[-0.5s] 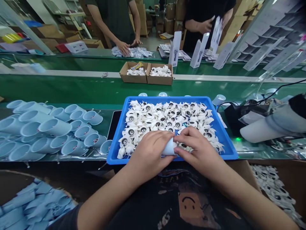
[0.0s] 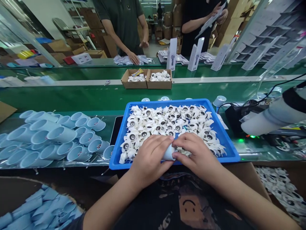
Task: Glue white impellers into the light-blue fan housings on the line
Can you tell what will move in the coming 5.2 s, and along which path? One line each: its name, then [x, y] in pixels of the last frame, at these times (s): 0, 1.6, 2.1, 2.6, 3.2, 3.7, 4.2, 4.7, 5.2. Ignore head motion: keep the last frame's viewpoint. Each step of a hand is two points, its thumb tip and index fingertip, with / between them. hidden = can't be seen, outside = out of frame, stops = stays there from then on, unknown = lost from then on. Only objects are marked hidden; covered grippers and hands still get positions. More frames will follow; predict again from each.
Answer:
light-blue fan housing: [168, 152] [128, 103] stops
light-blue fan housing: hidden hidden hidden [186, 172] [190, 172] [167, 145] [143, 132] [141, 134] [144, 135]
white glue dispenser bottle: [270, 118] [270, 118] [264, 108] [259, 99] [232, 114] [240, 118] [247, 123] stops
left hand: [174, 157]/[177, 141] [112, 161]/[114, 141] unknown

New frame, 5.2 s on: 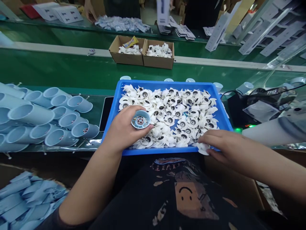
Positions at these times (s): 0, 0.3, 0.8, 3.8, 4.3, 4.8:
light-blue fan housing: [141, 120] [135, 119] [174, 139] [147, 70] stops
light-blue fan housing: [79, 104] [79, 104] [79, 104] [186, 145] [193, 160] [165, 137]
white glue dispenser bottle: [275, 131] [275, 131] [275, 131] outside [267, 94] [274, 105]
white plastic impeller: [203, 148] [200, 146] [187, 133] hidden hidden hidden
left hand: [152, 125]/[147, 112] [151, 124]/[142, 110] [175, 148]/[175, 126] [181, 156]/[197, 132] [204, 171]/[200, 150] [174, 146]/[171, 126]
right hand: [210, 148]/[199, 146] [207, 148]/[199, 143] [192, 138]/[187, 128] unknown

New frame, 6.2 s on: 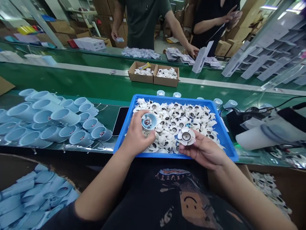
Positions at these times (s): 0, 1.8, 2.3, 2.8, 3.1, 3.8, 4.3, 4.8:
light-blue fan housing: [149, 122] [161, 92] stops
light-blue fan housing: [101, 134] [101, 134] [99, 102] [195, 162] [195, 162] [147, 120] [150, 125] [152, 127]
white glue dispenser bottle: [270, 132] [270, 132] [270, 132] [255, 101] [246, 113] [253, 118] [257, 121] [257, 121]
left hand: [154, 131]/[151, 113] [98, 143]/[106, 129] [112, 114]/[102, 91] [208, 180]/[201, 152] [207, 177]/[201, 155] [159, 125]/[151, 113] [160, 130]/[155, 118] [160, 133]/[156, 120]

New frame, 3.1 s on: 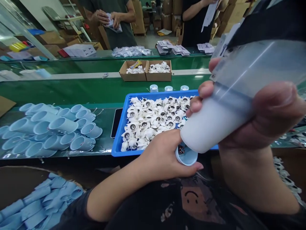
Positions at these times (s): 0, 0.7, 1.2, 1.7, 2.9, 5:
light-blue fan housing: [186, 153] [137, 118] [143, 122] [145, 124] [178, 139] [155, 83]
light-blue fan housing: [91, 130] [91, 130] [91, 130] [91, 130] [91, 130] [187, 143]
white glue dispenser bottle: [234, 96] [246, 101] [250, 103] [250, 103] [250, 103] hidden
white plastic impeller: hidden hidden hidden [202, 136] [184, 135] hidden
left hand: [200, 166]/[193, 145] [151, 121]/[143, 110] [154, 126]/[147, 114] [155, 128]/[149, 117] [183, 149]/[186, 129] [196, 156]/[196, 130]

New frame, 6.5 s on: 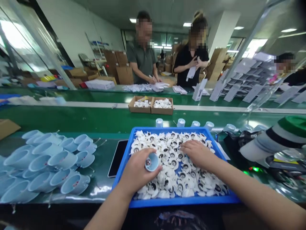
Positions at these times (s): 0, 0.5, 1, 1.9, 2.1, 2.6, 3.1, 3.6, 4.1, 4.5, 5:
light-blue fan housing: [152, 162] [152, 158] [153, 154] [183, 158] [173, 153] [167, 159] [160, 157] [145, 139] [147, 142] [149, 142] [168, 153]
white plastic impeller: hidden hidden [197, 133] [199, 148] [196, 143] [171, 121] hidden hidden hidden hidden hidden
right hand: [189, 153]/[181, 151] [184, 155]/[179, 152] [200, 137]/[192, 135] [207, 150]/[195, 143] [200, 146]/[194, 141] [171, 121]/[169, 119] [165, 129]/[162, 124] [168, 140]/[167, 137] [168, 143]/[167, 139] [171, 143]/[166, 141] [190, 147]/[182, 142]

